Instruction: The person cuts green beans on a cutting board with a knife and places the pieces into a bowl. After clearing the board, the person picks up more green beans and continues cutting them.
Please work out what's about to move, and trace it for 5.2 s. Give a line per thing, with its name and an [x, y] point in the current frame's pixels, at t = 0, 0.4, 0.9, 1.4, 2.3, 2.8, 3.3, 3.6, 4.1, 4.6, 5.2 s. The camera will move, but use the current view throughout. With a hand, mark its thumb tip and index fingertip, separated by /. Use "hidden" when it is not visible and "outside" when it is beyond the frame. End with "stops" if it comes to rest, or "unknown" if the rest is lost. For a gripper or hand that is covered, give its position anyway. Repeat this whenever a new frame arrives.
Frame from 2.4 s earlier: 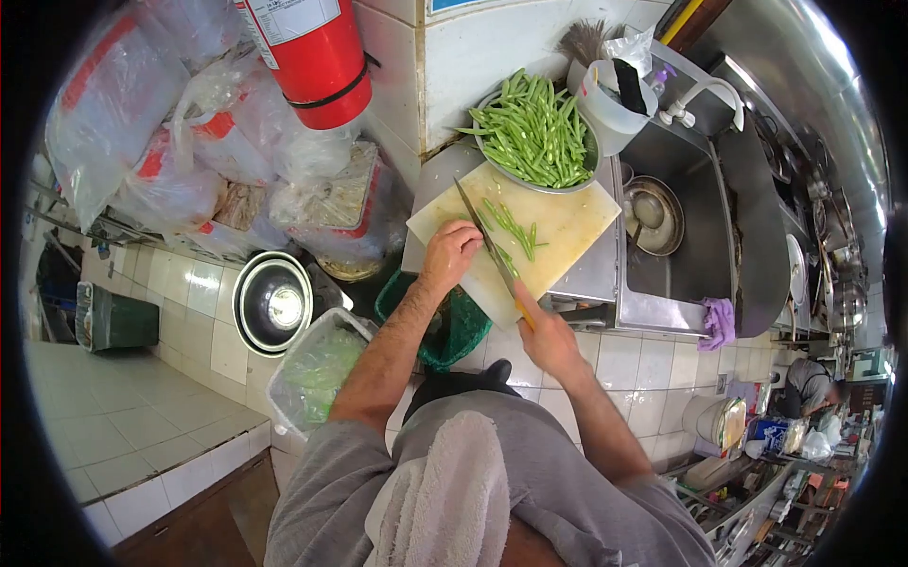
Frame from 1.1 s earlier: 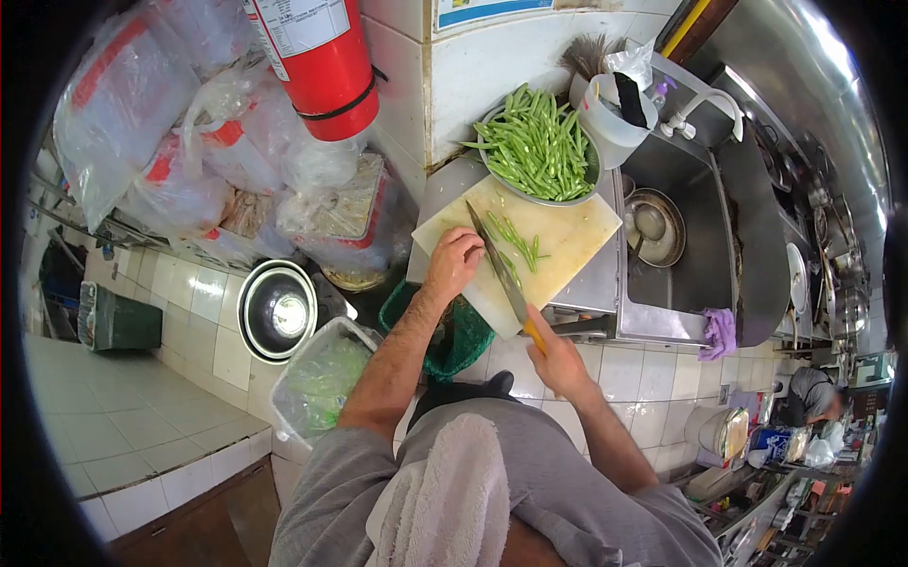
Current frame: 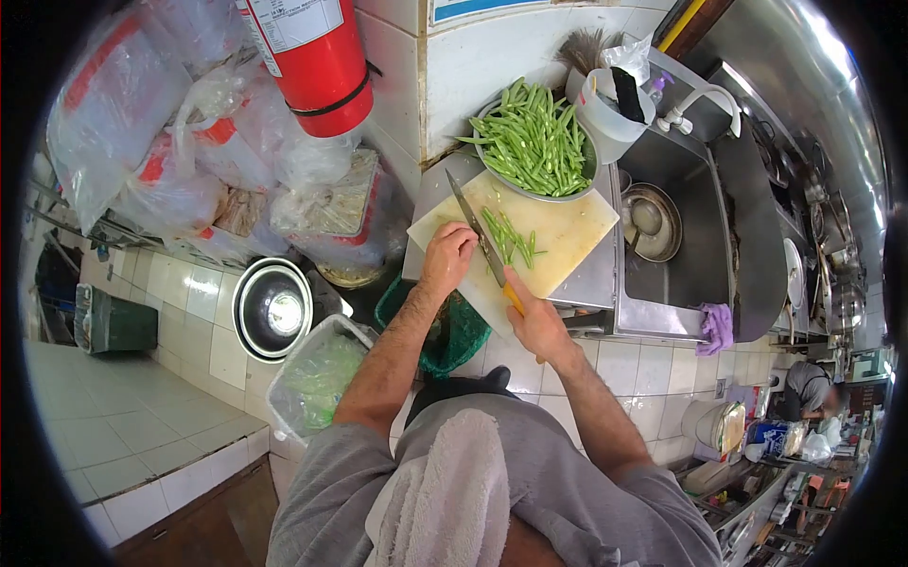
kitchen knife with yellow handle: [492, 257] [518, 279] [568, 273] [559, 296] [605, 189] [618, 173] [621, 189] [620, 193] [616, 189] [594, 255] [575, 283]
bunch of sliced green bean pieces: [509, 238] [509, 238] [512, 244] [521, 243] [579, 143] hidden hidden hidden hidden hidden hidden
long green bean: hidden hidden hidden hidden hidden hidden hidden [539, 82] [552, 46] [472, 218] [475, 245]
long green bean: hidden hidden hidden hidden hidden hidden hidden [548, 86] [569, 52] [496, 224] [509, 222]
left hand: [473, 240]/[473, 233] [473, 237]/[472, 229] [530, 267]/[499, 218] [519, 221]/[497, 205] [568, 111]/[558, 96] [538, 85]/[528, 84] [539, 91]/[529, 88] [536, 79]/[527, 75] [568, 20]/[554, 13] [459, 174]/[453, 181] [459, 219]/[437, 208]
right hand: [515, 312]/[514, 270] [546, 342]/[543, 300] [591, 327]/[589, 287] [577, 322]/[567, 280] [616, 234]/[616, 186] [628, 226]/[634, 182] [629, 246]/[641, 202] [628, 250]/[638, 206] [625, 248]/[634, 203] [620, 308]/[616, 262] [602, 322]/[594, 285]

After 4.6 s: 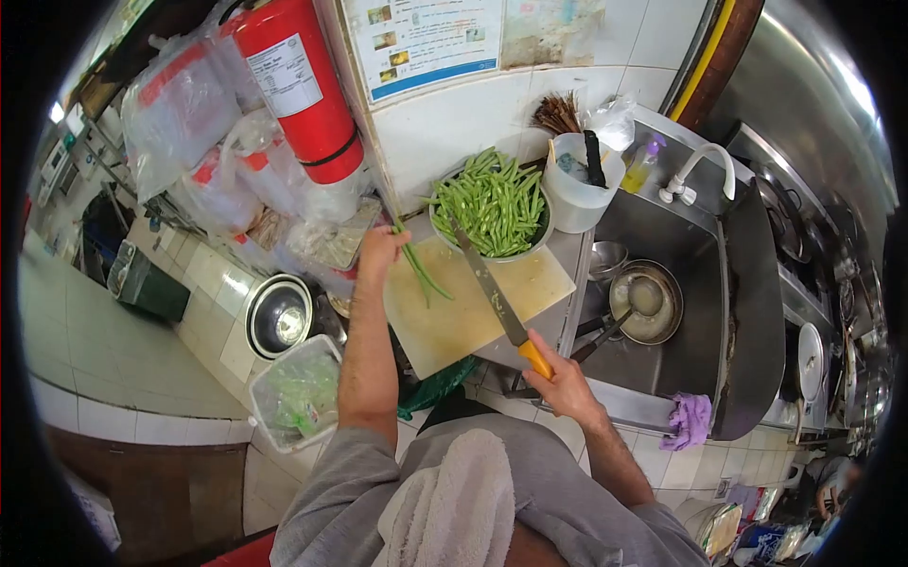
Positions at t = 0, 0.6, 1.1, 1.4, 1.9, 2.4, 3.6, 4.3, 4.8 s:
kitchen knife with yellow handle: [506, 315] [493, 341] [466, 345] [455, 350] [456, 360] [446, 332] [441, 326] [447, 345] [450, 345]
long green bean: [417, 268] [424, 294] [419, 297] [417, 293] [423, 294] [422, 293] [421, 291] stops
long green bean: [424, 274] [447, 276] stops
left hand: [409, 228]/[405, 233] [411, 268]/[396, 256] [429, 310]/[426, 301] [434, 313]/[433, 306] [436, 315]/[436, 308] [433, 311]/[434, 305] [430, 303]/[428, 294] [427, 297]/[425, 291] [425, 288]/[424, 279]
right hand: [527, 373]/[533, 326] [519, 386]/[513, 347] [485, 398]/[488, 355] [467, 407]/[474, 364] [472, 423]/[473, 380] [461, 386]/[461, 347] [458, 382]/[458, 339] [466, 409]/[463, 366] [466, 405]/[474, 361]

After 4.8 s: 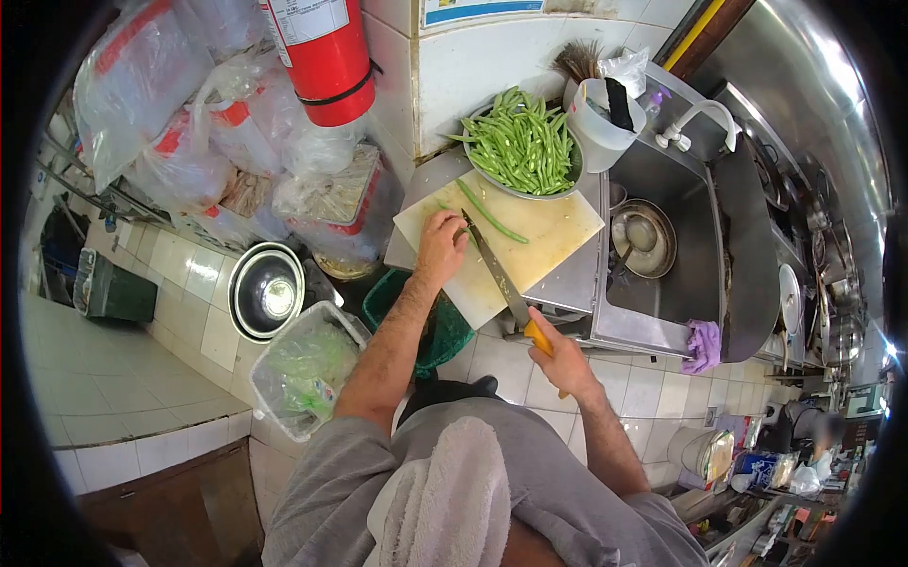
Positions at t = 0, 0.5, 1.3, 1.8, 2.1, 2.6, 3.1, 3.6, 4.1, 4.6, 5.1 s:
kitchen knife with yellow handle: [508, 289] [502, 280] [508, 288] [502, 282] [488, 257] [495, 264] [485, 251] [497, 268] [501, 267] [495, 262] [491, 264]
right hand: [533, 349]/[536, 302] [524, 348]/[525, 301] [530, 354]/[533, 308] [528, 350]/[527, 304] [511, 315]/[508, 272] [522, 327]/[521, 283] [511, 309]/[507, 266] [522, 327]/[520, 283] [525, 330]/[526, 284] [523, 323]/[520, 278] [519, 323]/[515, 278]

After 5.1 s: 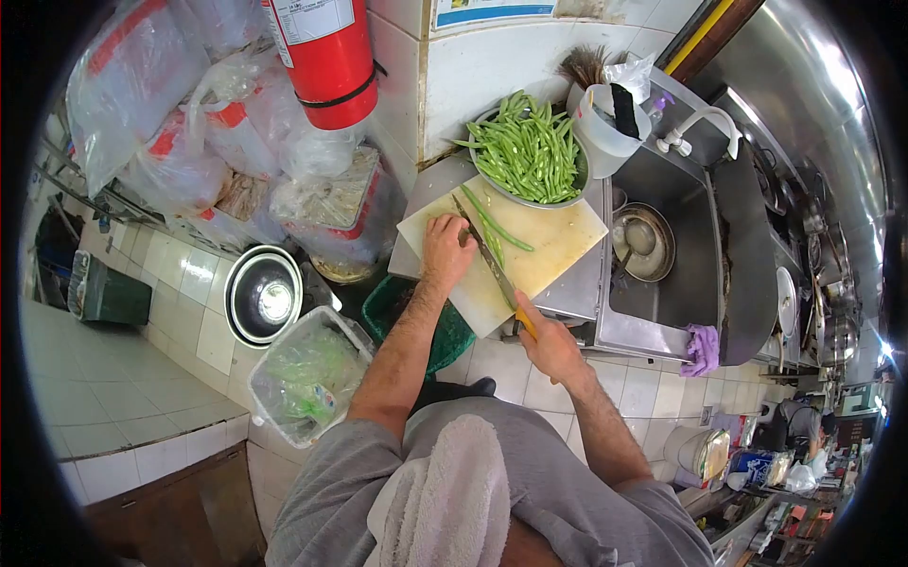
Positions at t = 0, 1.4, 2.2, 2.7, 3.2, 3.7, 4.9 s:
kitchen knife with yellow handle: [498, 274] [535, 281] [528, 305] [520, 304] [599, 206] [583, 227] [558, 288]
small bunch of sliced green bean pieces: [492, 245] [489, 238] [486, 243] [493, 243] [575, 134] hidden hidden
left hand: [468, 233]/[464, 222] [499, 247]/[486, 211] [491, 223]/[479, 201] [474, 214]/[469, 193] [556, 109]/[538, 93] [487, 211]/[476, 194] [502, 317]/[505, 305]
right hand: [525, 333]/[521, 287] [559, 339]/[560, 296] [542, 356]/[549, 311] [541, 351]/[537, 302] [610, 253]/[618, 205] [605, 286]/[608, 237] [589, 345]/[587, 304]

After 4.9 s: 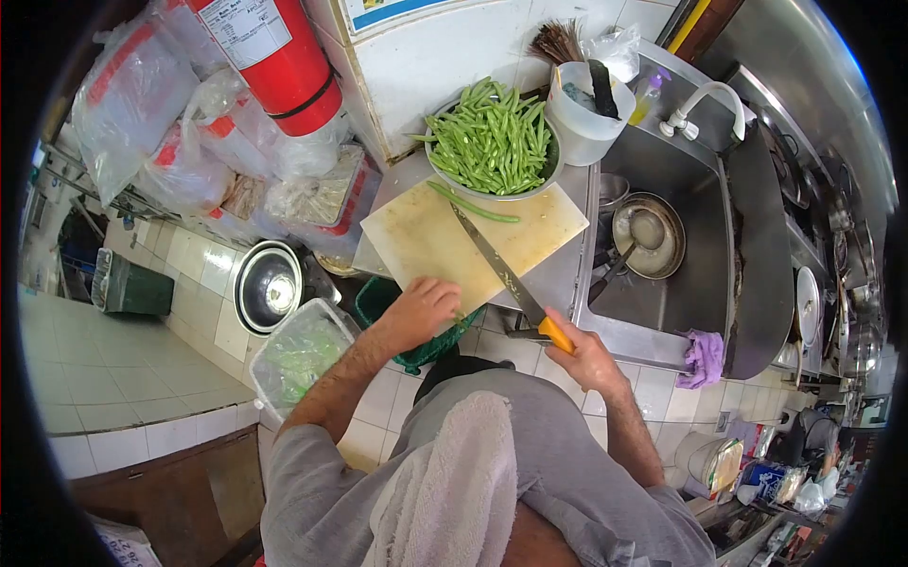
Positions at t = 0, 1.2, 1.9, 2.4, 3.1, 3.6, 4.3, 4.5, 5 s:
kitchen knife with yellow handle: [515, 286] [557, 302] [541, 293] [522, 293] [495, 301] [479, 292] stops
long green bean: [472, 208] [469, 207] [436, 244] [434, 232] [429, 234] [426, 231] [432, 230] stops
left hand: [452, 316]/[455, 303] [468, 223]/[473, 209] [454, 256]/[460, 247] [447, 242]/[452, 231] [444, 253]/[444, 238] [436, 248]/[442, 234] [449, 255]/[444, 237] stops
right hand: [549, 351]/[549, 305] [577, 369]/[585, 326] [564, 348]/[562, 306] [538, 357]/[539, 311] [504, 363]/[512, 319] [499, 359]/[501, 315] stops

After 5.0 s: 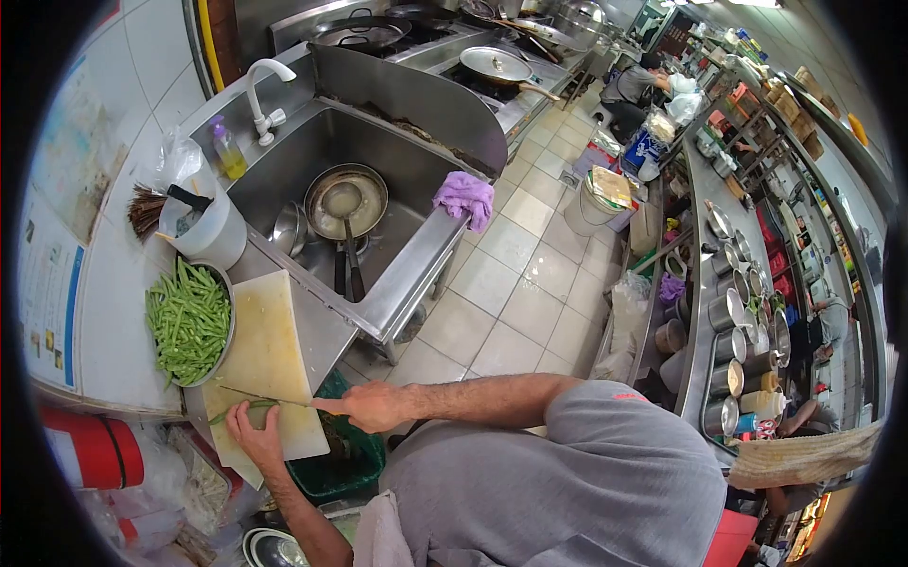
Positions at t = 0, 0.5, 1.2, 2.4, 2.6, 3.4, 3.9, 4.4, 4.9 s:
kitchen knife with yellow handle: [291, 403] [290, 402] [289, 398] [293, 418] [271, 408] [291, 419] [271, 413] [298, 418] [282, 417]
left hand: [270, 408]/[245, 400] [261, 406]/[243, 400] [256, 406]/[241, 400] [262, 408]/[247, 401] [262, 407]/[248, 401] [256, 406]/[244, 401] [252, 404]/[240, 401] stops
right hand: [357, 414]/[315, 394] [359, 417]/[314, 396] [357, 420]/[312, 394] [364, 442]/[325, 419] [329, 429]/[293, 408] [363, 443]/[323, 420] [336, 433]/[298, 410] [359, 436]/[321, 413] [348, 441]/[309, 414]

